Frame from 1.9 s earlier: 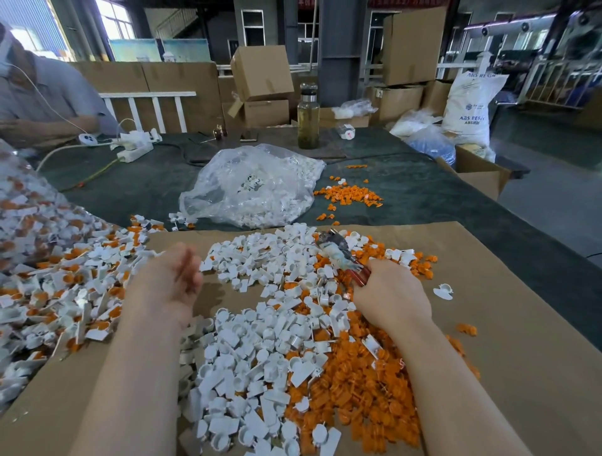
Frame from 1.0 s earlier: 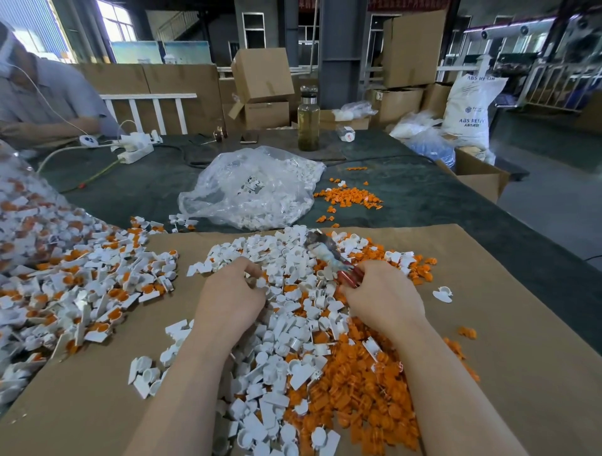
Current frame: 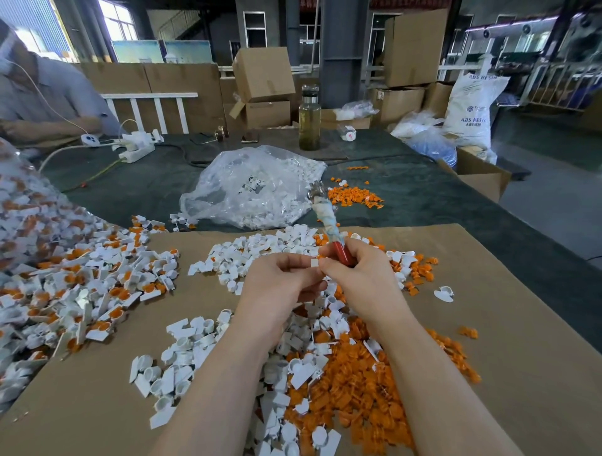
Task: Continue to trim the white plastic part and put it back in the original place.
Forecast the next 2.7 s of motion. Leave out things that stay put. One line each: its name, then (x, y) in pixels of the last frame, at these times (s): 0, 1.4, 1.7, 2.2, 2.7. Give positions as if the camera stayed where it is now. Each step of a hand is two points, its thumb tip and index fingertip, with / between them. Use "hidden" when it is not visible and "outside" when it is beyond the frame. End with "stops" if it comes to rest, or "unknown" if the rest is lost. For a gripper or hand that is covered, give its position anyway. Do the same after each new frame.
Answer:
small white plastic part: (314, 262) (307, 246) (306, 246) (315, 245) (312, 247)
left hand: (322, 273)/(315, 267) (314, 250)/(307, 249) (316, 251)/(309, 250) (320, 248)/(318, 248) (317, 248)/(313, 248)
right hand: (321, 257)/(320, 253) (323, 242)/(330, 238) (322, 243)/(330, 239) (324, 239)/(331, 237) (320, 247)/(324, 248)

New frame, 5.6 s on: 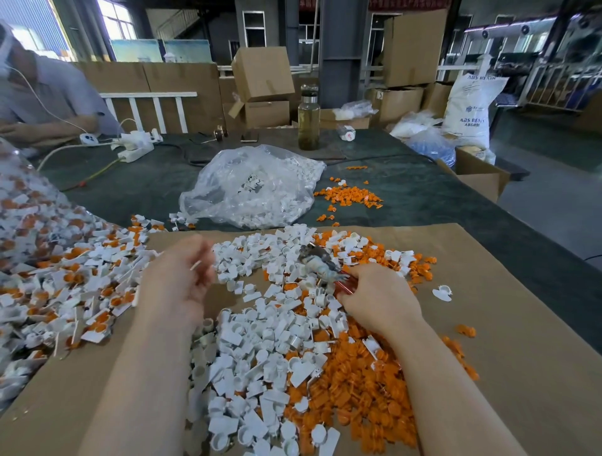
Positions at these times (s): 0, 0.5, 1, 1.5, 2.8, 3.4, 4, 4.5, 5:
red-handled pliers wrapped in tape: (328, 272) (339, 257) (344, 231) (343, 226) (339, 223) (335, 234) (322, 260) (320, 262) (350, 240)
small white plastic part: hidden hidden (285, 264) (296, 253) (314, 242) (290, 240) (279, 232) (278, 234) (164, 257)
small orange plastic cap: hidden hidden hidden hidden (323, 238) (300, 240) (284, 230) (283, 232) hidden
left hand: (201, 234)/(204, 235) (271, 283)/(284, 269) (288, 265)/(296, 255) (304, 254)/(299, 256) (319, 245)/(315, 243) (295, 242)/(294, 240) (278, 234)/(280, 234) (279, 238)/(280, 236) (149, 283)/(162, 272)
right hand: (342, 285)/(346, 291) (338, 275)/(348, 279) (335, 254)/(331, 261) (331, 251)/(335, 261) (325, 240)/(329, 235) (325, 274)/(328, 269) (323, 300)/(316, 294) (329, 300)/(321, 299) (351, 263)/(357, 276)

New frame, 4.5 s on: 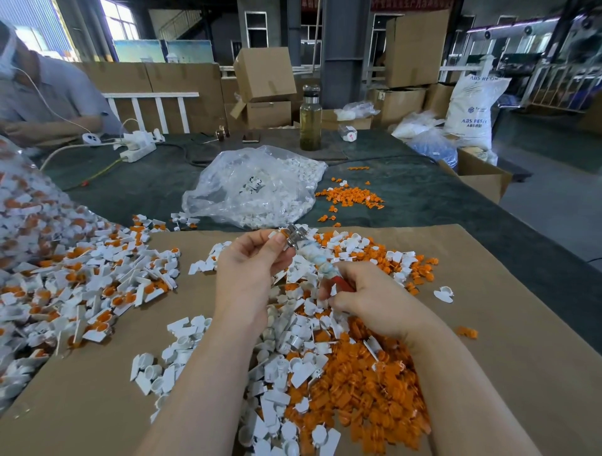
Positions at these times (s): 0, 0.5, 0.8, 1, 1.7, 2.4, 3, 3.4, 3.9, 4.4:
red-handled pliers wrapped in tape: (322, 262) (352, 241) (351, 255) (348, 261) (340, 255) (357, 223) (352, 226) (352, 223) (346, 226) (336, 229)
small white plastic part: (279, 234) (166, 256) hidden hidden hidden hidden hidden hidden hidden hidden
small white plastic part: hidden hidden hidden hidden hidden (305, 254) (313, 252) (312, 249) (317, 245) (298, 243)
small orange plastic cap: hidden hidden hidden hidden hidden (327, 253) (323, 253) (324, 246) (326, 241) (307, 243)
left hand: (280, 238)/(281, 236) (150, 282)/(164, 271) unknown
right hand: (331, 301)/(322, 299) (352, 263)/(358, 277) (363, 277)/(365, 284) (358, 280)/(365, 281) (344, 274)/(349, 279) (325, 260)/(331, 251) (326, 251)/(329, 254) (328, 245)/(331, 243) (325, 242)/(332, 241) (323, 263)/(317, 254)

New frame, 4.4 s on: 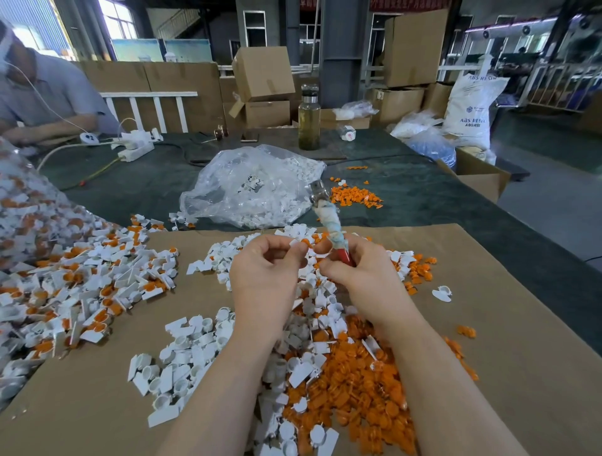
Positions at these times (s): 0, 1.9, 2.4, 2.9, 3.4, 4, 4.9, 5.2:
red-handled pliers wrapped in tape: (334, 228) (365, 253) (378, 275) (344, 260) (349, 240) (343, 236) (353, 225) (347, 227)
small white plastic part: hidden hidden hidden hidden (276, 279) (285, 263) (290, 250) (297, 251)
right hand: (321, 262)/(315, 254) (367, 277)/(373, 283) (383, 297)/(397, 301) (349, 287)/(355, 286) (341, 261)/(339, 265) (332, 257)/(331, 254) (324, 248)/(327, 241) (322, 252)/(327, 243)

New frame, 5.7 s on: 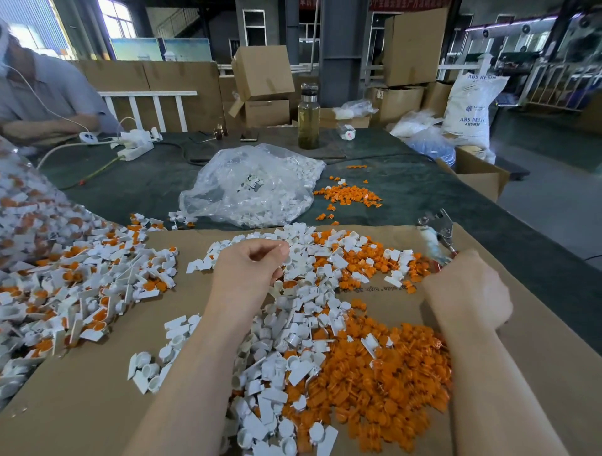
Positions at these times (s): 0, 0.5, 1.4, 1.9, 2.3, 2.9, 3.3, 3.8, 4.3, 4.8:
red-handled pliers wrapped in tape: (438, 250) (357, 252) (335, 270) (334, 240) (330, 234) (332, 232) (332, 232) (326, 231) (327, 250) (318, 261)
small white plastic part: (283, 244) (281, 245) (281, 248) (289, 250) (293, 249) (307, 247) (309, 250) (306, 250) (279, 236) (273, 232)
small orange plastic cap: hidden hidden hidden (317, 259) (314, 252) (318, 248) (318, 250) (314, 250) (289, 237) (281, 231)
left hand: (285, 240)/(288, 241) (281, 244)/(283, 244) (281, 247)/(283, 248) (294, 252)/(290, 251) (299, 255)/(294, 251) (310, 252)/(314, 247) (314, 254)/(316, 250) (313, 251)/(313, 250) (288, 241)/(283, 235) (281, 237)/(276, 232)
right hand: (441, 284)/(458, 273) (363, 268)/(364, 274) (353, 286)/(352, 276) (315, 258)/(331, 265) (314, 255)/(311, 246) (317, 251)/(323, 250) (316, 252)/(324, 255) (317, 254)/(318, 254) (320, 289)/(317, 277) (318, 299)/(306, 291)

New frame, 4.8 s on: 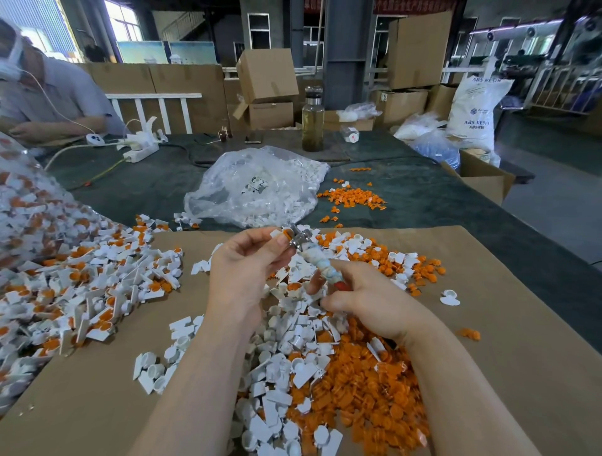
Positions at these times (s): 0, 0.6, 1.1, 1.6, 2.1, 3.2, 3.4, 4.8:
red-handled pliers wrapped in tape: (323, 263) (320, 259) (340, 254) (358, 268) (343, 283) (346, 232) (346, 230) (327, 239)
small white plastic part: (278, 234) (248, 235) hidden hidden hidden hidden hidden hidden
small orange plastic cap: (286, 233) (250, 230) hidden hidden hidden hidden hidden hidden
left hand: (286, 239)/(281, 234) (252, 239)/(253, 237) (132, 278)/(140, 264) (187, 243)/(190, 244) (260, 287)/(275, 274) (301, 243)/(298, 249) (309, 250)/(300, 245) (315, 248)/(310, 251)
right hand: (323, 302)/(311, 293) (317, 283)/(314, 281) (340, 274)/(346, 277) (366, 293)/(371, 294) (358, 301)/(359, 299) (325, 247)/(327, 250) (323, 245)/(327, 247) (323, 260)/(323, 260)

